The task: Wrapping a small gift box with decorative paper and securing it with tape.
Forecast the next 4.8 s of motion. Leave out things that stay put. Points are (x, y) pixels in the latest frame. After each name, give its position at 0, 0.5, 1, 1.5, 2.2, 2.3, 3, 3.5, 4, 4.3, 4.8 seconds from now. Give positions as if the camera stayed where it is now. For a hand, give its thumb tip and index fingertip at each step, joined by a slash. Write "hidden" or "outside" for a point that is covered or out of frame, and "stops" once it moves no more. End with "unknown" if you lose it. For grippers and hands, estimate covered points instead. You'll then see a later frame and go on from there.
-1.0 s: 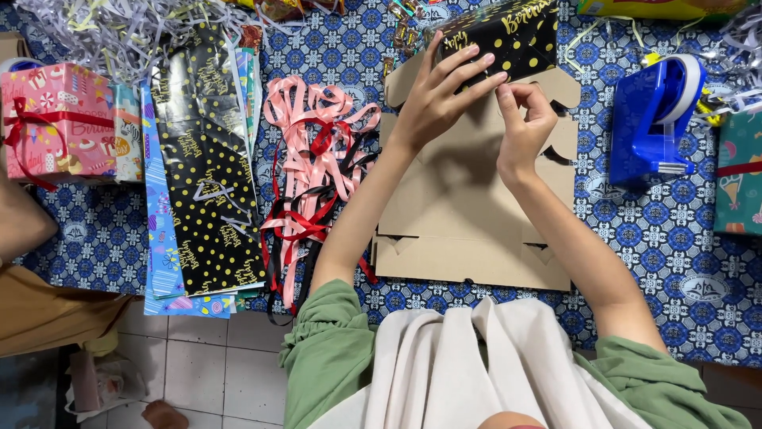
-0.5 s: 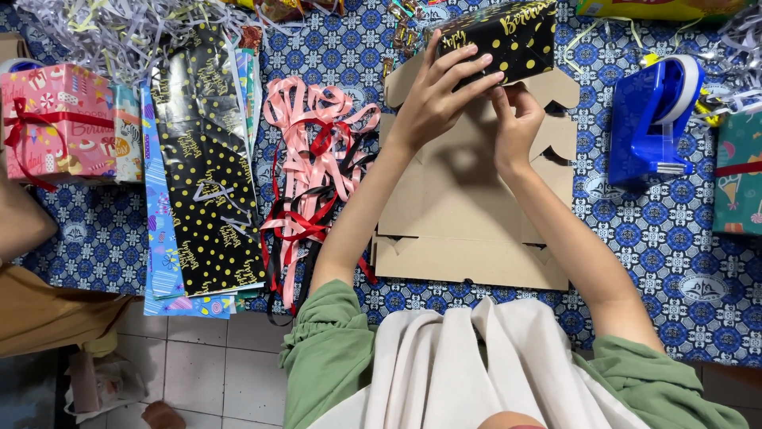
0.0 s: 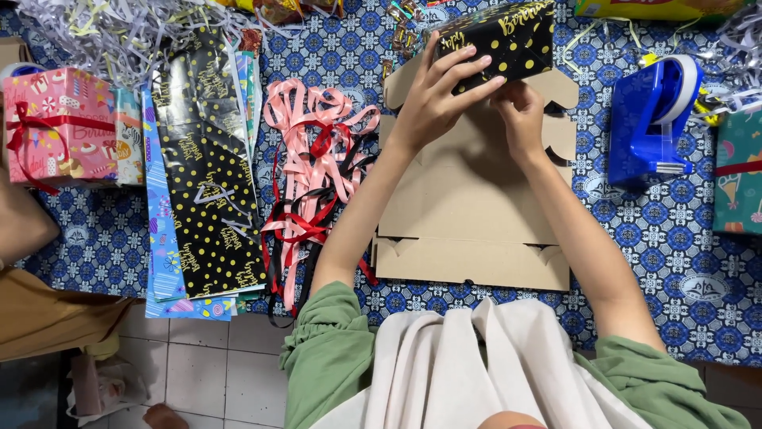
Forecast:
black polka-dot wrapped gift box: (495, 45) (489, 62) (486, 66) (482, 72) (487, 87) (485, 88) (549, 69) (522, 45) (538, 36) (537, 31) (537, 23)
left hand: (474, 81)/(498, 78) (474, 113)/(476, 76) (458, 94)/(429, 49) (458, 84)/(407, 49) (456, 77)/(437, 35) (456, 75)/(443, 34) (481, 101)/(484, 59) (466, 77)/(463, 81) (470, 82)/(472, 50) (478, 87)/(471, 46) (482, 103)/(486, 63)
right hand: (496, 93)/(495, 100) (538, 97)/(579, 62) (537, 101)/(548, 64) (525, 97)/(567, 47) (518, 98)/(548, 41) (524, 95)/(550, 42) (574, 88)/(624, 76) (519, 98)/(566, 50) (525, 70)/(554, 52) (532, 74)/(554, 45) (511, 83)/(528, 41)

